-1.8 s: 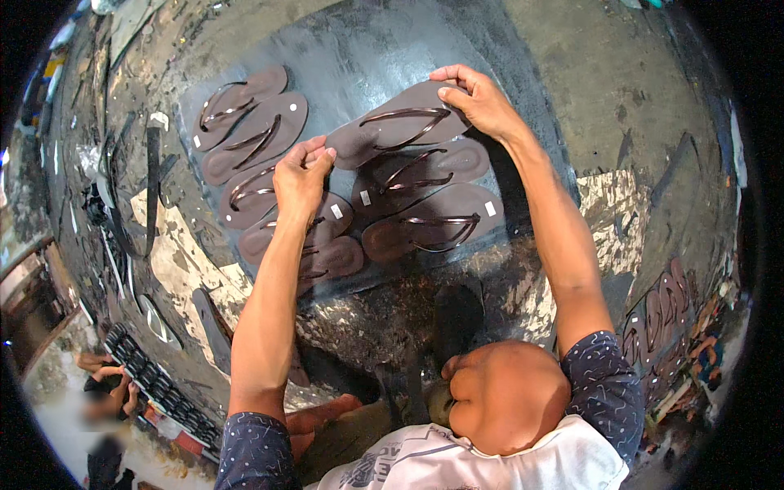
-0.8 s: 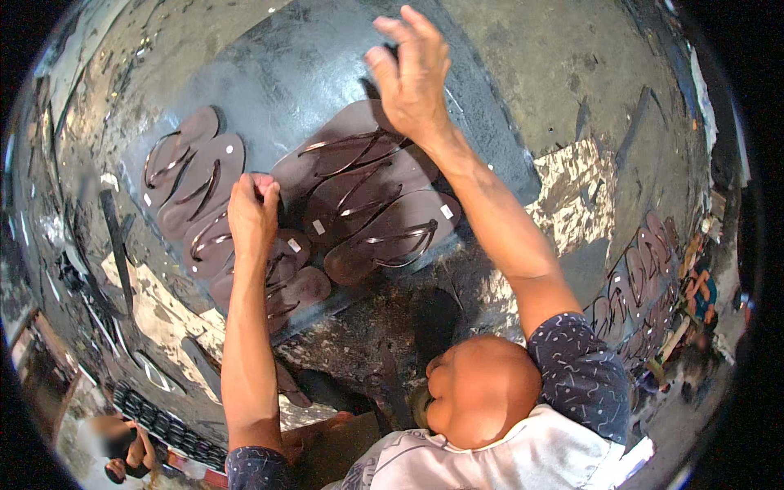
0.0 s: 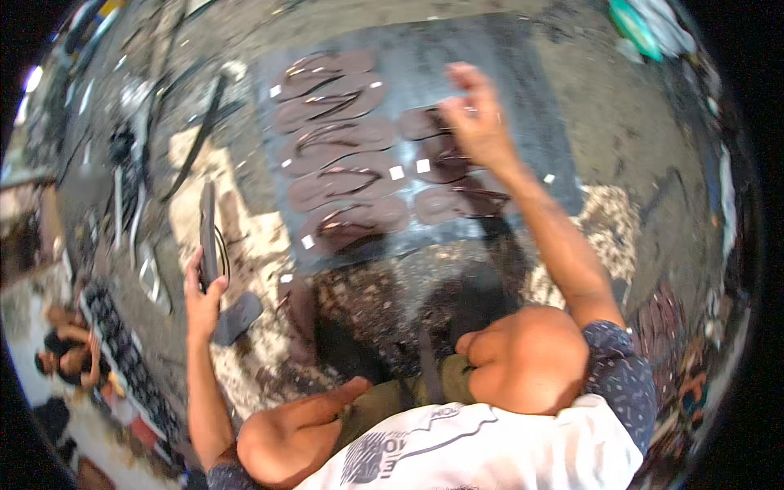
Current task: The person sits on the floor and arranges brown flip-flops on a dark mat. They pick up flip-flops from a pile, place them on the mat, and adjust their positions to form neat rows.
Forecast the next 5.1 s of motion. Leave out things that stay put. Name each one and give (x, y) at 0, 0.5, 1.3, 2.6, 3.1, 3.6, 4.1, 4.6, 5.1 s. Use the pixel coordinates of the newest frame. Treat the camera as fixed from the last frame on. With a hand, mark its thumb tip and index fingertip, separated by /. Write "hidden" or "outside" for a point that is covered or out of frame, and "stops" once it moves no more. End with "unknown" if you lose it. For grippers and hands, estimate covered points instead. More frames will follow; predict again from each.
brown flip-flop: (212, 239) (446, 74) (453, 88) stops
brown flip-flop: (298, 315) (298, 315) (298, 315) (276, 294) (353, 167) (431, 68) (430, 51) (411, 47) (441, 57)
left hand: (235, 278)/(213, 248) (397, 75)/(382, 76) (389, 99)/(373, 100) (242, 307)/(287, 287) (235, 202)/(217, 184) (370, 66)/(359, 64) (378, 60)/(369, 60) (376, 64)/(362, 58) (242, 323)/(209, 297)
right hand: (454, 106)/(462, 69) (497, 74)/(502, 63) (483, 82)/(493, 67) (348, 208)/(336, 164) (397, 131)/(391, 122) (490, 72)/(493, 59) (473, 47)/(477, 36) (452, 56)/(467, 37) (498, 145)/(512, 127)

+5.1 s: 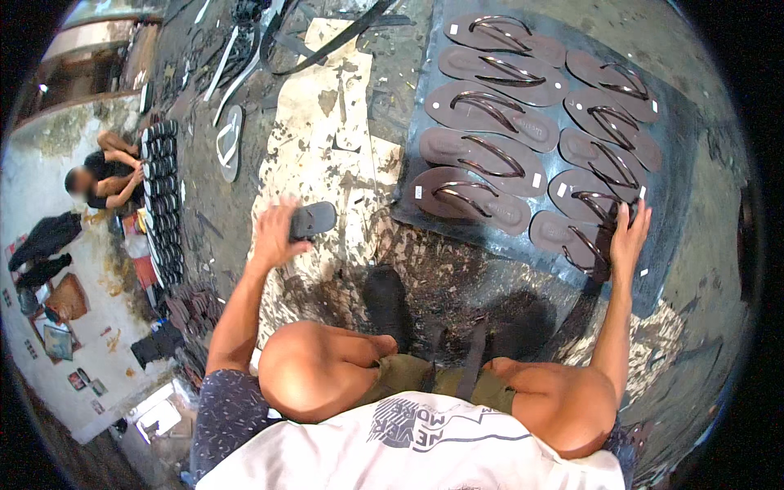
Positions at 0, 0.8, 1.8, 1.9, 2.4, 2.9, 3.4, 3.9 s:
brown flip-flop: (304, 222) (404, 206) (737, 269) (728, 256) (735, 269) hidden hidden (652, 110)
left hand: (303, 236)/(282, 196) (350, 245)/(376, 192) (387, 170)/(379, 167) (510, 43)/(503, 35) (647, 144)/(661, 131) (645, 122)/(658, 115) (654, 112)/(664, 102) (636, 59)/(631, 57)
right hand: (622, 206)/(640, 197) (504, 236)/(523, 183) (729, 292)/(727, 289) (718, 284)/(719, 279) (732, 309)/(734, 311) unknown

